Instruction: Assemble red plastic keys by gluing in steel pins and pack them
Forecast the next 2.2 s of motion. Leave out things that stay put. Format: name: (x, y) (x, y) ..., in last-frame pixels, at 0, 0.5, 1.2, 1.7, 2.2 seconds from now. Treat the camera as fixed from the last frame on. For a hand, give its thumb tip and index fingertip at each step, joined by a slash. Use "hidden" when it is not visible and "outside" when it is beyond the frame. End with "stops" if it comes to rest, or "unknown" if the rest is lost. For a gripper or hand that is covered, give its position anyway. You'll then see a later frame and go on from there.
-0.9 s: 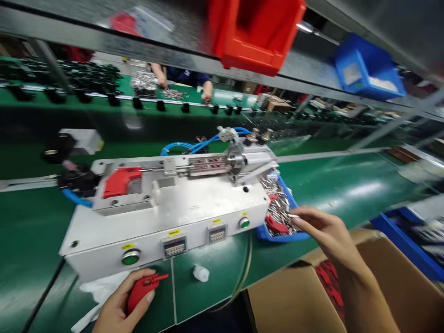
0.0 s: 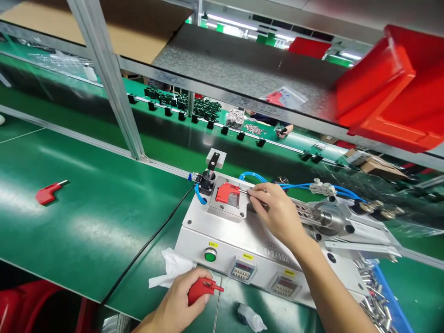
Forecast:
red plastic key: (226, 192) (230, 182) (274, 247) stops
red plastic key: (201, 290) (201, 287) (236, 192) (237, 192) (228, 203)
steel pin: (244, 191) (249, 196) (257, 201) stops
left hand: (200, 294)/(210, 282) (207, 289)/(206, 281) (232, 191)/(231, 190) (237, 218)/(235, 195) (216, 247)/(224, 245)
right hand: (252, 194)/(244, 194) (242, 182)/(239, 188) (320, 298)/(312, 281) (326, 304)/(324, 291) (318, 299)/(318, 287)

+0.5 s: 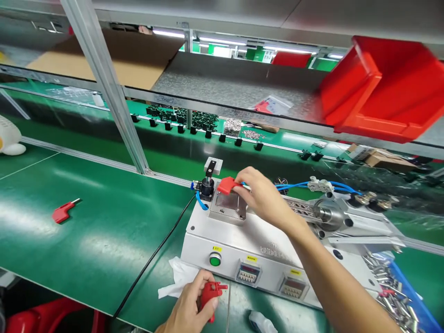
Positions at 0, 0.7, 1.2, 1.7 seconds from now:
red plastic key: (228, 186) (276, 245) stops
red plastic key: (210, 295) (236, 195) (236, 195) (228, 206)
steel pin: (247, 197) (255, 202) stops
left hand: (216, 295)/(215, 288) (231, 195)/(230, 194) (238, 220)/(234, 198) (219, 250)/(227, 247)
right hand: (238, 186)/(236, 191) (324, 292)/(315, 275) (335, 300)/(333, 288) (328, 297)/(327, 285)

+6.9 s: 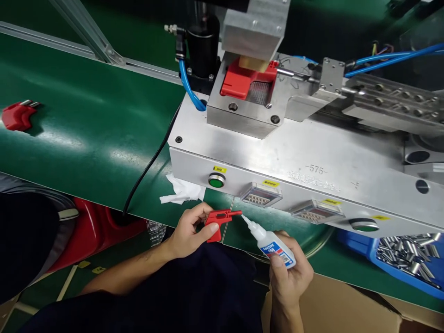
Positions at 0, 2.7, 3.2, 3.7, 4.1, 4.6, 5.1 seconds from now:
white glue bottle: (273, 246) (293, 249) stops
red plastic key: (243, 80) (243, 80) (243, 80) (243, 80) (243, 80) (254, 68) (387, 151)
red plastic key: (217, 223) hidden hidden (227, 224) (229, 216) stops
steel pin: hidden hidden hidden hidden (304, 62) (305, 72) (305, 82)
right hand: (270, 246)/(265, 242) outside/(423, 286) outside/(420, 256) unknown

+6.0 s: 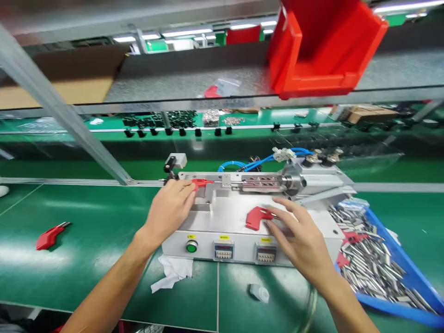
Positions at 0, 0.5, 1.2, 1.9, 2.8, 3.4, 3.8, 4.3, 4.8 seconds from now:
red plastic key: (257, 217) (257, 217) (259, 219) (224, 271) (218, 265) (217, 269) (217, 280) (194, 259) (193, 258)
red plastic key: (198, 184) (189, 187) stops
steel pin: (273, 216) (273, 216) (275, 219) (222, 240) (218, 239) (218, 244) (219, 246) (196, 226) (199, 226)
left hand: (191, 190)/(195, 188) (190, 248)/(191, 244) (255, 229)/(257, 218) (221, 258)/(235, 250) (214, 252)/(228, 246) (212, 257)/(226, 249) (214, 264)/(215, 258) (198, 239)/(183, 252) (195, 241)/(181, 255)
right hand: (273, 218)/(266, 209) (300, 251)/(299, 249) (296, 257)/(301, 249) (284, 251)/(299, 245) (280, 248)/(297, 244) (281, 248)/(297, 244) (281, 250)/(297, 249) (185, 266)/(186, 238) (186, 272)/(186, 243)

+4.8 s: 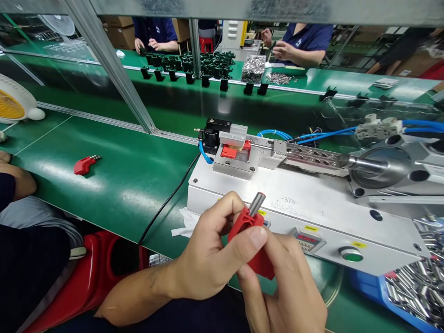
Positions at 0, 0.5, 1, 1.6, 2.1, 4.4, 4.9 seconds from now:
red plastic key: (251, 242) (288, 267) (265, 257) (264, 254) (264, 257) hidden hidden
steel pin: (257, 203) (282, 215) (247, 215) (244, 216) (248, 227) hidden hidden
left hand: (271, 228)/(240, 236) (250, 214)/(252, 212) (261, 213)/(259, 215) (260, 217)/(250, 219) (262, 236)/(253, 229) unknown
right hand: (241, 255)/(245, 222) (302, 291)/(259, 269) (296, 263)/(260, 281) (288, 254)/(252, 283) (272, 234)/(249, 271) outside/(421, 272) (442, 278)/outside

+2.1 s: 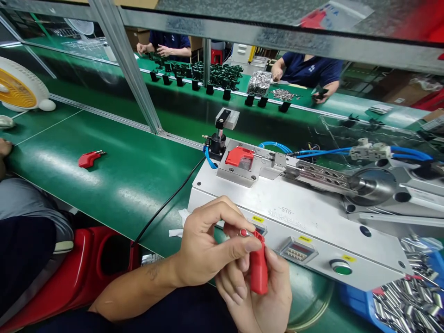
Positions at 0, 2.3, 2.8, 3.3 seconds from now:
red plastic key: (258, 264) hidden hidden (104, 158)
red plastic key: (238, 155) (238, 155) (238, 155) (254, 160)
steel pin: (244, 233) hidden hidden (114, 152)
right hand: (269, 239)/(246, 271) (428, 304)/(405, 290) (423, 296)/(425, 307) (418, 250)/(404, 236)

